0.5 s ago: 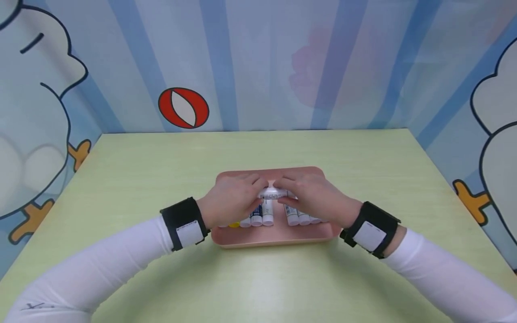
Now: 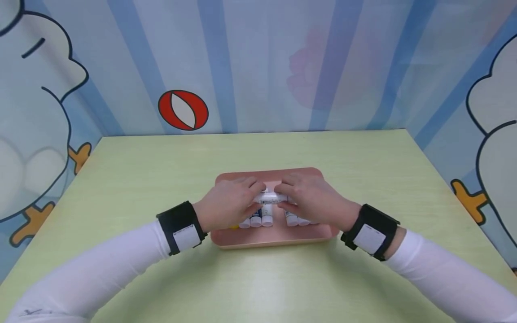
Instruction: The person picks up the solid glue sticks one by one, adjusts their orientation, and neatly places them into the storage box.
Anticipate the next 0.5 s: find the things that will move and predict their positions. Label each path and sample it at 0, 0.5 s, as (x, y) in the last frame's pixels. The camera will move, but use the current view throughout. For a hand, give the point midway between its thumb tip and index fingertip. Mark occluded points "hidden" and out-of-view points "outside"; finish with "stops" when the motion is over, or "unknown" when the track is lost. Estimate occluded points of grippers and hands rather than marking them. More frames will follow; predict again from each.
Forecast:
white glue stick: (271, 197) (289, 184)
left hand: (260, 197) (221, 180)
right hand: (278, 198) (291, 190)

